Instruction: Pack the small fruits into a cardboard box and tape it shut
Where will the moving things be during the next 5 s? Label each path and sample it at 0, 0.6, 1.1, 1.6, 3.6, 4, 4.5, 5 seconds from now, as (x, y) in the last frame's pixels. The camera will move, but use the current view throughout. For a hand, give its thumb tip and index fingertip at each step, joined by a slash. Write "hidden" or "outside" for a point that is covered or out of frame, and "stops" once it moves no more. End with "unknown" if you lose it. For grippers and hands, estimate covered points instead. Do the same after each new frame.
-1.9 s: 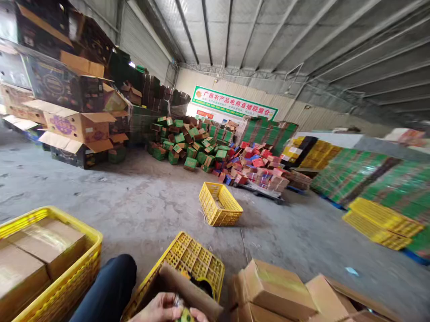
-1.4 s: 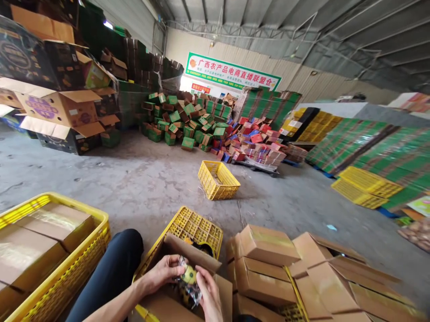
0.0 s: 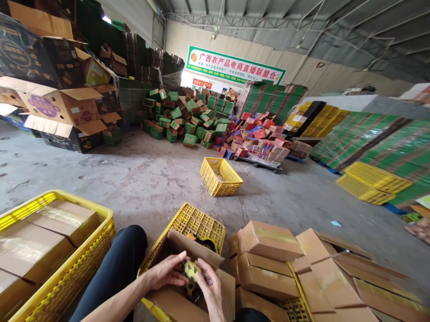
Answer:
yellowish fruit in clear plastic wrapper: (191, 270) (192, 272) (193, 272) (191, 269) (195, 281) hidden hidden hidden
greenish fruit in clear plastic wrapper: hidden hidden hidden hidden hidden (188, 273) (191, 272) (195, 263)
left hand: (185, 250)/(191, 261) (186, 273)/(191, 252) (187, 264)/(189, 256) (187, 265)/(186, 262) unknown
right hand: (198, 270)/(198, 260) (205, 267)/(202, 261) (203, 267)/(201, 266) (198, 269)/(198, 259) (208, 268)/(208, 265) (199, 265)/(198, 264) (201, 267)/(198, 263) (209, 264)/(205, 262)

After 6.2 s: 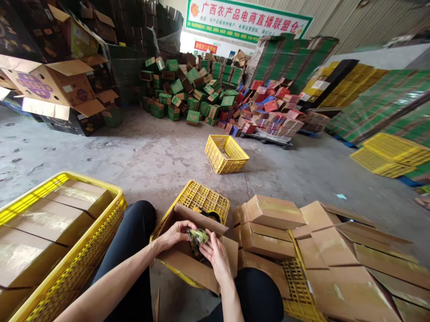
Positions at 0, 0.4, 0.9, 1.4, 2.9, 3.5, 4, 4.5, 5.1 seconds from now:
left hand: (194, 241)/(196, 231) (192, 229)/(197, 222) (195, 242)/(199, 225) (195, 238)/(200, 227) (194, 233)/(196, 221) (193, 232)/(194, 216) (193, 236)/(197, 217) (196, 241)/(201, 230) (196, 240)/(195, 231)
right hand: (212, 232)/(206, 229) (206, 238)/(210, 226) (201, 239)/(204, 226) (201, 243)/(207, 224) (204, 237)/(209, 231) (201, 237)/(201, 232) (202, 236)/(203, 230) (206, 235)/(207, 235) (209, 233)/(210, 226)

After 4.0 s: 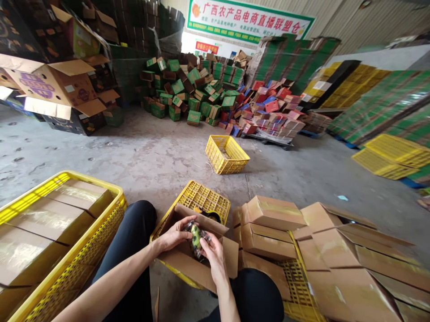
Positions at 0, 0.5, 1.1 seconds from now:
left hand: (193, 236)/(197, 217) (196, 241)/(201, 230) (196, 240)/(195, 231)

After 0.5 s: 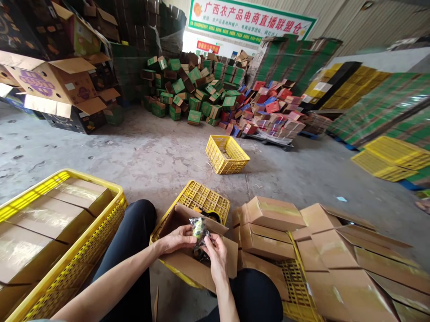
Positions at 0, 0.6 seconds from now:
right hand: (207, 236)/(207, 235) (209, 233)/(210, 226)

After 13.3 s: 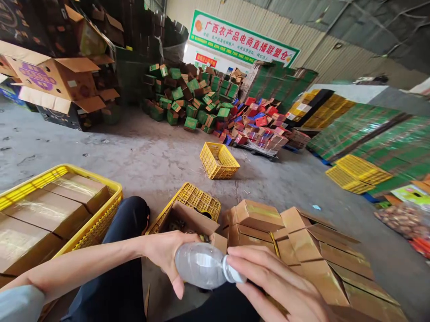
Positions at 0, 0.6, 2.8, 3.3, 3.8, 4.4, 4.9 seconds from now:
greenish fruit in clear plastic wrapper: hidden hidden hidden (179, 223) (178, 219) (196, 223) (197, 222)
clear plastic water bottle: (203, 266) (210, 243) hidden hidden hidden hidden hidden
white bottle cap: (234, 269) (234, 233) hidden hidden hidden hidden hidden
left hand: (176, 307)/(203, 255) (195, 278)/(204, 236) (184, 230)/(183, 221) (181, 221)/(183, 217) unknown
right hand: (245, 276)/(224, 264) (231, 233)/(231, 230) unknown

